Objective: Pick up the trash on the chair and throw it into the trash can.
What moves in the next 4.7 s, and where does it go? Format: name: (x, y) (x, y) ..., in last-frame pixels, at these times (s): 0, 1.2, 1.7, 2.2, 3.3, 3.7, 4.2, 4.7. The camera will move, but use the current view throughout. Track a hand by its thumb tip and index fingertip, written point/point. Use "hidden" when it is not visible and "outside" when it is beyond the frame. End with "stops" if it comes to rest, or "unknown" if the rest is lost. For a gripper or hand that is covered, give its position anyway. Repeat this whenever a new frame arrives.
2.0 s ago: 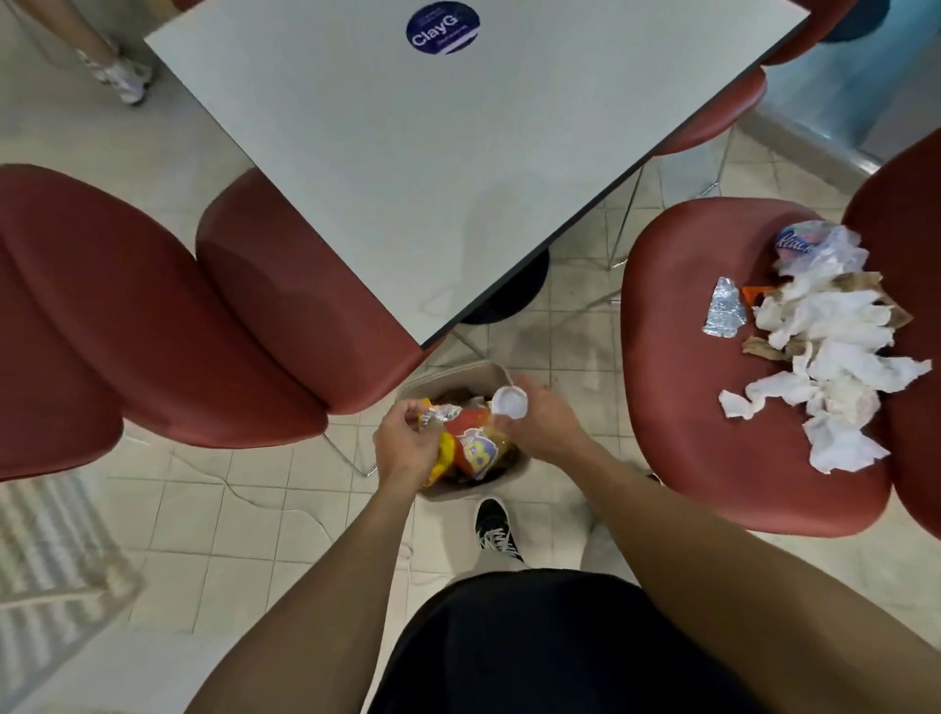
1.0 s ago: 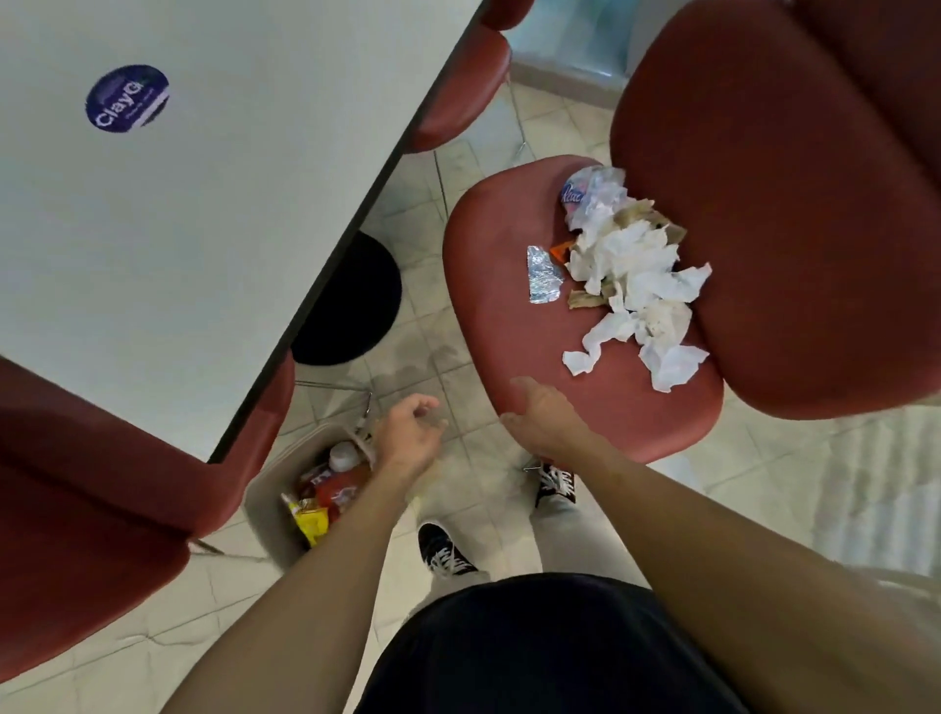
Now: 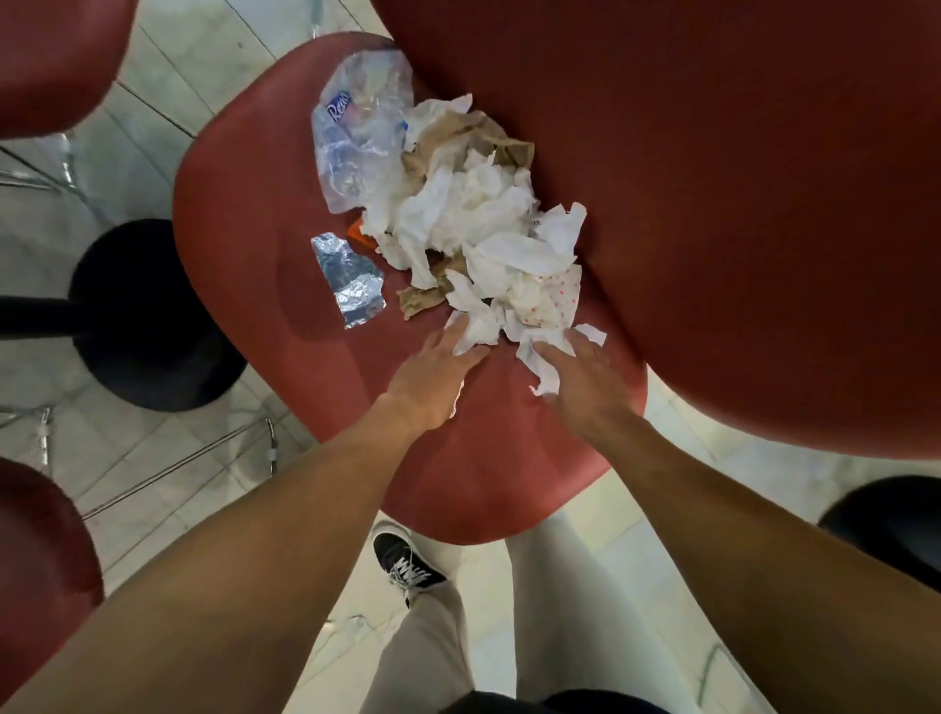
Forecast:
twisted white tissue strip: (469, 339) (271, 549) (181, 712) (140, 706) (145, 685) stops
crumpled white tissue: (553, 353) (336, 495) (186, 647) (151, 682) (165, 641) stops
small white tissue scrap: hidden (454, 336) (454, 336) (454, 336) (454, 336) (463, 339) (472, 346) (437, 367)
white napkin with red dots: (547, 296) (547, 296) (547, 296) (547, 296) (547, 296) (547, 296) (530, 305) (514, 325)
left hand: (441, 393)/(487, 342) (203, 597)/(210, 571) outside outside (377, 453)/(369, 425) (463, 357)/(456, 327) (474, 353)/(475, 330) (413, 382)/(427, 364)
right hand: (550, 393)/(537, 338) (313, 597)/(293, 571) outside outside (463, 449)/(456, 397) (546, 350)/(548, 300) (537, 328)/(534, 258) (528, 361)/(528, 326)

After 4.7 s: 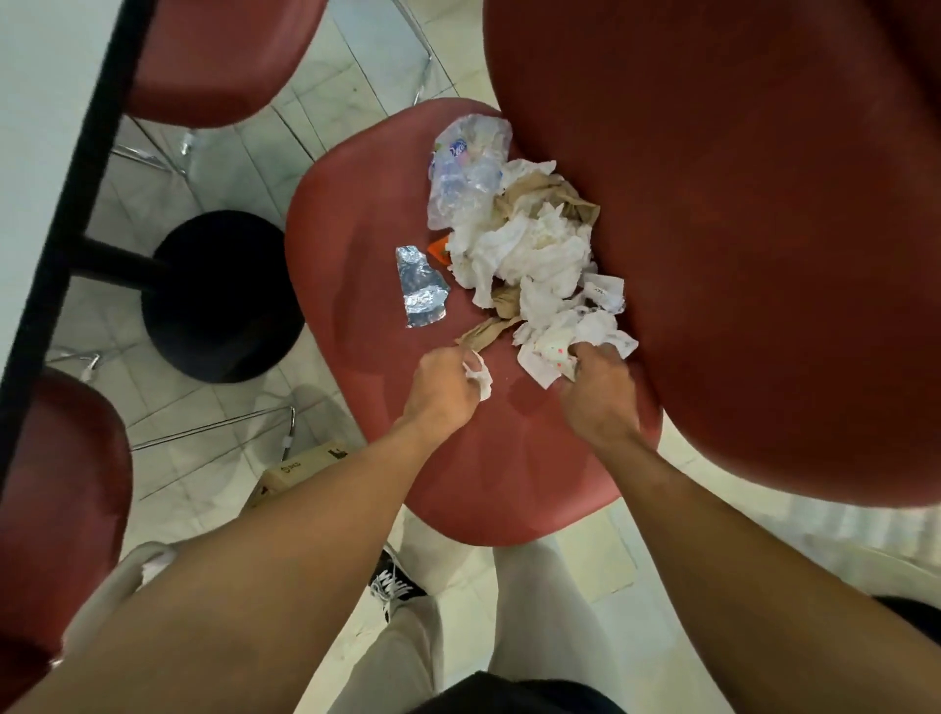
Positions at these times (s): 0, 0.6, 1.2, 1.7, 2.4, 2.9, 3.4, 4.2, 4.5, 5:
small white tissue scrap: (479, 375) (268, 512) (103, 660) (143, 641) hidden hidden hidden hidden hidden hidden
white napkin with red dots: (556, 350) (313, 505) (161, 616) (189, 618) (189, 618) hidden hidden hidden hidden hidden
brown paper strip: (490, 325) (490, 325) (490, 325) (490, 325) (490, 325) (495, 323) (502, 333) (384, 413) (298, 475) (107, 637)
crumpled white paper: (600, 302) (600, 302) (600, 302) (600, 302) (600, 302) (580, 320) (582, 340) (474, 392) (370, 459) (162, 594)
left hand: (464, 378)/(478, 366) (227, 557)/(235, 547) outside/(61, 712) (111, 702)/(102, 668) (379, 492)/(373, 462) (476, 369)/(493, 339) (476, 365)/(484, 358) (327, 469)/(344, 460) (236, 557)/(251, 544) outside
right hand: (565, 379)/(570, 351) (308, 560)/(299, 535) (111, 694)/(113, 653) (168, 691)/(177, 637) (441, 495)/(455, 449) (578, 358)/(583, 298) (601, 345)/(594, 331) (468, 442)/(466, 419) (326, 544)/(321, 525) outside/(48, 708)

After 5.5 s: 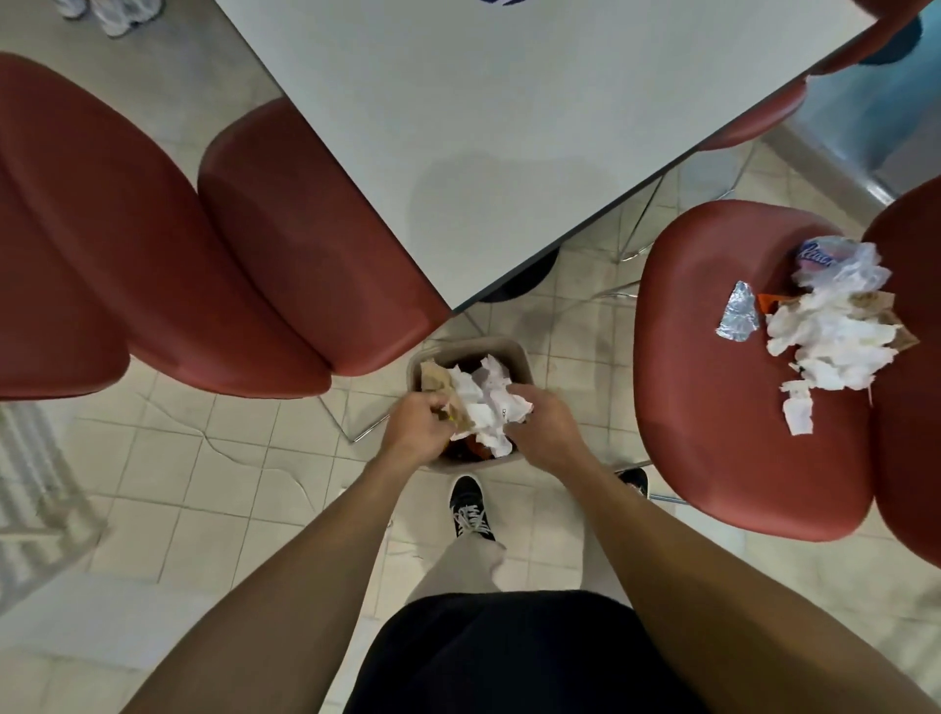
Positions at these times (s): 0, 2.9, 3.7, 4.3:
flat white tissue piece: (797, 408) (617, 383) (685, 362) (546, 406)
tiny white paper scrap: hidden (566, 457) (650, 363) (522, 446)
left hand: (453, 424)/(452, 402) (560, 449)/(560, 451) (662, 378)/(653, 370) (523, 439)/(524, 425)
right hand: (512, 426)/(506, 388) (620, 373)/(619, 374) (702, 350)/(698, 345) (553, 396)/(558, 387)

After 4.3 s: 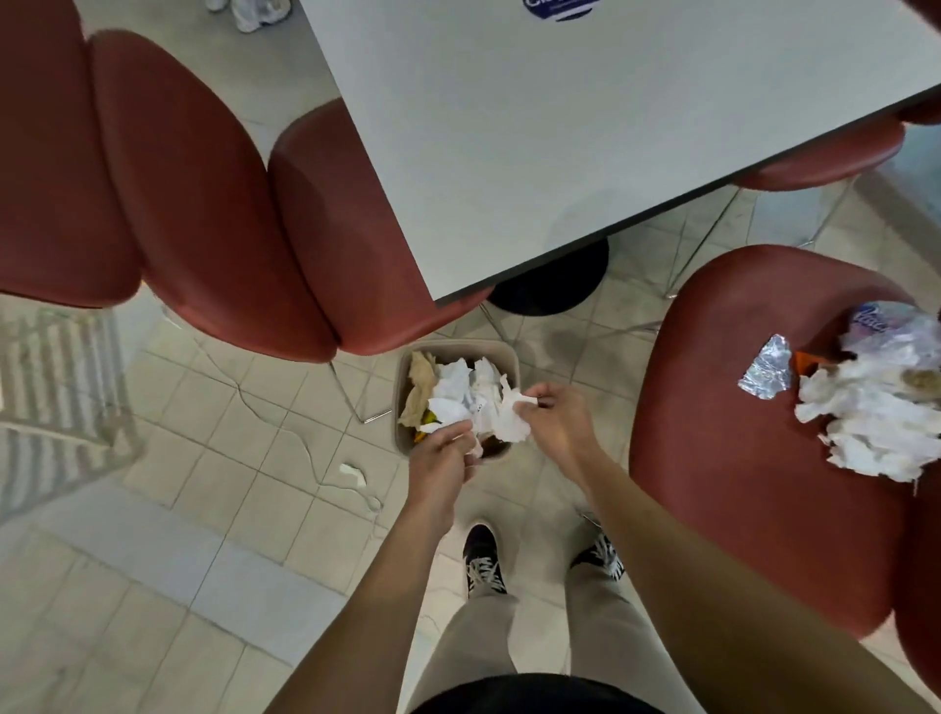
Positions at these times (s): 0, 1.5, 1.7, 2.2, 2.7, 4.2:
clear plastic bag with blue logo: (891, 333) (891, 333) (891, 333) (901, 336) (907, 322) (452, 383)
large crumpled white tissue: hidden hidden hidden (872, 421) (892, 434) (540, 357)
left hand: (473, 439)/(477, 425) (823, 397)/(839, 391) (912, 389)/(914, 372) (938, 368)/(932, 309) (916, 346)/(915, 346) (438, 396)/(425, 410)
right hand: (516, 403)/(521, 395) (909, 452)/(908, 435) outside (917, 432)/outside outside (568, 349)/(569, 342)

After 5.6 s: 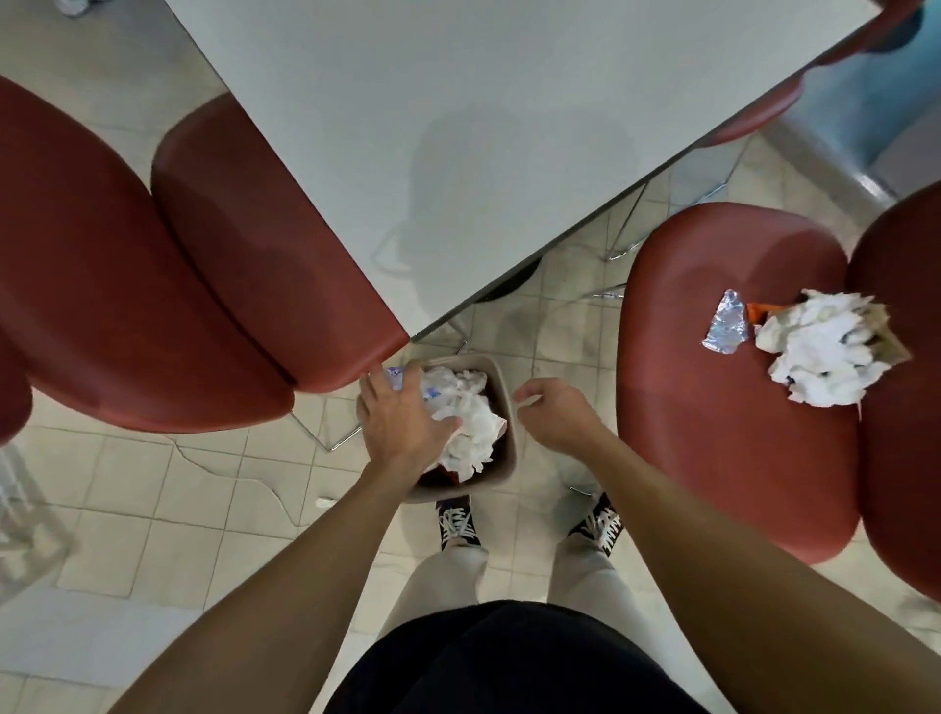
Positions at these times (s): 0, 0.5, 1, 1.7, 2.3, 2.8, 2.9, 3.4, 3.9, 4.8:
clear plastic bag with blue logo: (419, 387) (393, 399) stops
silver foil wrapper: (726, 322) (726, 322) (726, 322) (728, 329) (751, 347) (610, 400) (562, 412) (429, 447) (408, 443) (403, 446)
small white tissue wad: hidden hidden hidden (806, 338) (825, 351) (694, 368) (646, 373) (482, 380) (461, 394) hidden
left hand: (462, 417)/(415, 366) (617, 401)/(593, 337) (770, 366)/(763, 316) (720, 343)/(733, 318) (732, 334)/(747, 339) (592, 394)/(608, 397) (544, 408)/(559, 410) (404, 453)/(417, 445) (409, 485)/(411, 477) (638, 369)/(638, 356)
right hand: (526, 409)/(511, 400) (677, 394)/(659, 379) (813, 385)/(818, 360) (827, 337)/(824, 311) (846, 344)/(835, 336) (720, 364)/(702, 353) (673, 368)/(656, 358) (501, 371)/(489, 367) (463, 416)/(459, 382) (691, 395)/(685, 363)

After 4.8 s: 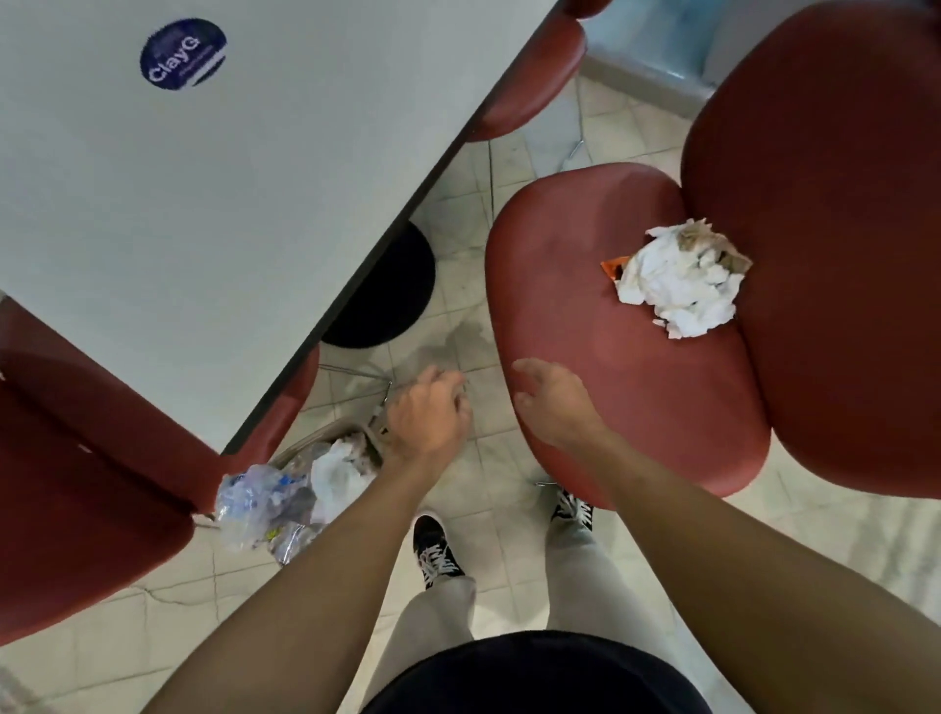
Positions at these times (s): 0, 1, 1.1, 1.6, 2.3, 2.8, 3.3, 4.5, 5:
small folded white tissue: hidden (659, 265) (655, 268) (656, 271) (437, 443) (333, 509) hidden hidden hidden
small crumpled white tissue: hidden (686, 317) (680, 319) (687, 318) (503, 412) (378, 477) (377, 521) hidden hidden
left hand: (460, 393)/(462, 377) (666, 246)/(658, 226) (660, 253)/(658, 244) (653, 265)/(657, 260) (426, 442)/(434, 432) (337, 542)/(346, 534) (324, 548)/(332, 541) (630, 341)/(631, 327) (639, 359)/(656, 333)
right hand: (520, 397)/(513, 365) (695, 325)/(689, 305) (687, 327)/(686, 309) (690, 323)/(692, 312) (507, 421)/(504, 416) (380, 485)/(385, 469) (398, 509)/(398, 488) (705, 351)/(705, 332) (709, 338)/(700, 317)

